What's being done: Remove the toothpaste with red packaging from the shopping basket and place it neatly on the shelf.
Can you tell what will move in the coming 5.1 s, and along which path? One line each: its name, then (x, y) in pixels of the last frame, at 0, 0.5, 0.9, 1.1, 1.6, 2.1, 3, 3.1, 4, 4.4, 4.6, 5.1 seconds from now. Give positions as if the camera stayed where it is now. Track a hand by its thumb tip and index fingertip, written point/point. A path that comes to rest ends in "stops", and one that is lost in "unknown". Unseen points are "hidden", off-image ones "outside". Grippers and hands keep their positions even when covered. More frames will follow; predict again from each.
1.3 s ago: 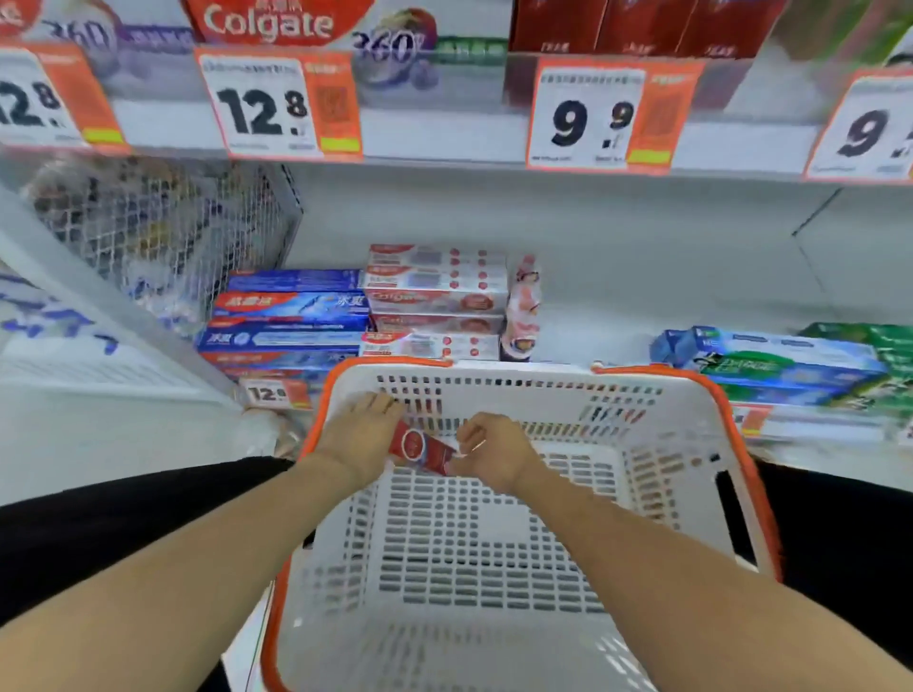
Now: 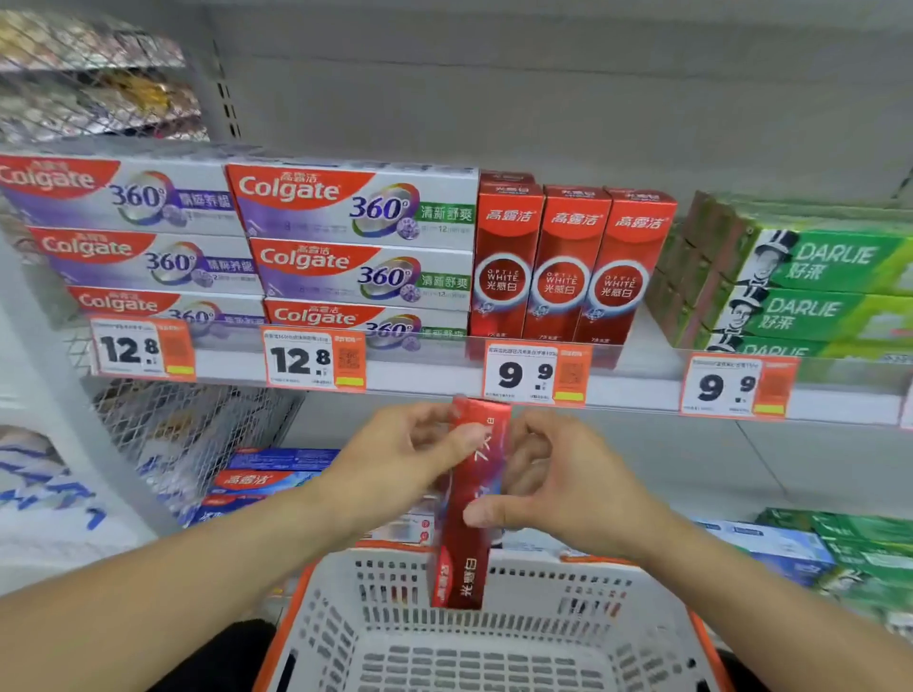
red Colgate Optic White toothpaste box: (469, 502) (502, 499) (608, 471) (843, 245) (728, 221) (693, 265) (673, 279) stops
left hand: (479, 431)/(483, 426) (513, 400)/(531, 435) (617, 469)/(608, 408) (607, 276)/(612, 225) (621, 244)/(606, 183) (605, 242)/(610, 187) (466, 233)/(461, 154) (404, 239)/(378, 150) (279, 236)/(254, 149) (280, 235)/(238, 150) (263, 237)/(197, 133) (208, 216)/(156, 141)
right hand: (464, 523)/(487, 453) (555, 468)/(545, 385) (658, 447)/(645, 371) (848, 220)/(868, 112) (723, 197)/(745, 132) (698, 222)/(692, 188) (591, 212)/(587, 166) (502, 234)/(489, 180) (411, 269)/(384, 195) (410, 271)/(384, 198) (405, 272)/(374, 191) (203, 225)/(193, 138)

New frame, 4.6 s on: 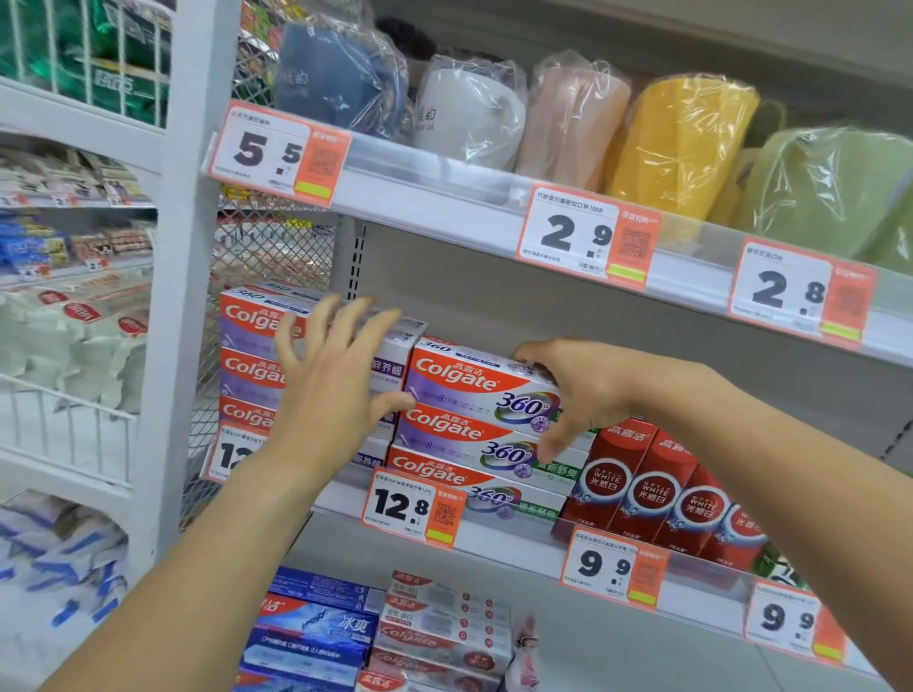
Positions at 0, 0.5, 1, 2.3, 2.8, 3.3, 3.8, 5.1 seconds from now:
left hand: (414, 399)/(392, 315) (373, 372)/(354, 310) (343, 382)/(300, 297) (298, 357)/(246, 283) (316, 360)/(249, 281) (408, 378)/(408, 309) (418, 387)/(413, 302) (829, 522)/(797, 459)
right hand: (535, 461)/(509, 381) (374, 382)/(374, 308) (385, 395)/(366, 304) (382, 399)/(364, 311) (390, 398)/(384, 279) (451, 408)/(431, 342) (459, 409)/(449, 313) (893, 574)/(874, 469)

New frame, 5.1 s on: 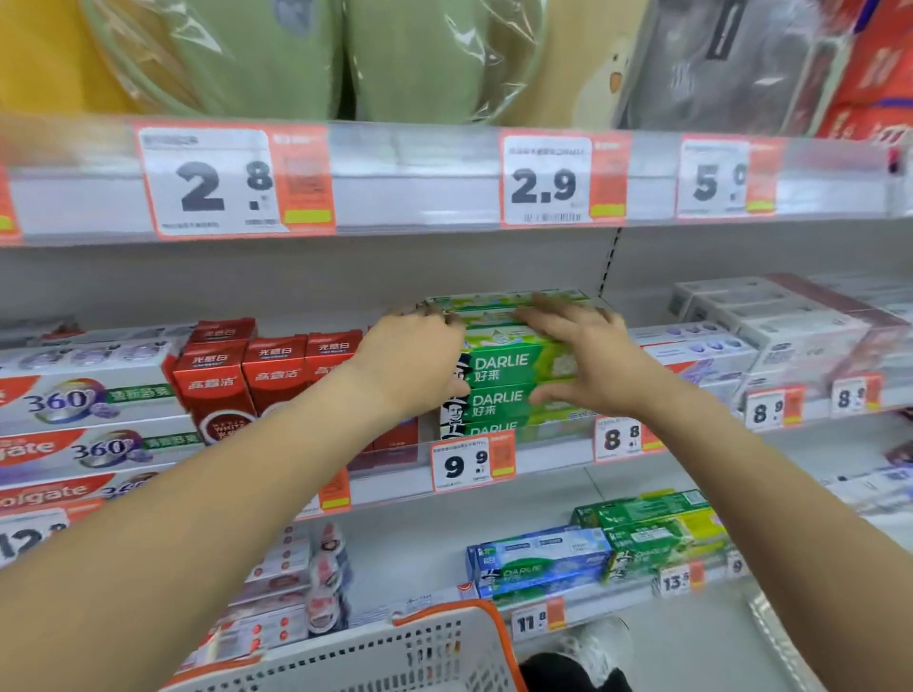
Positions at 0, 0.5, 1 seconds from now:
right hand: (528, 397)/(516, 307) (561, 388)/(552, 305) (611, 406)/(608, 338)

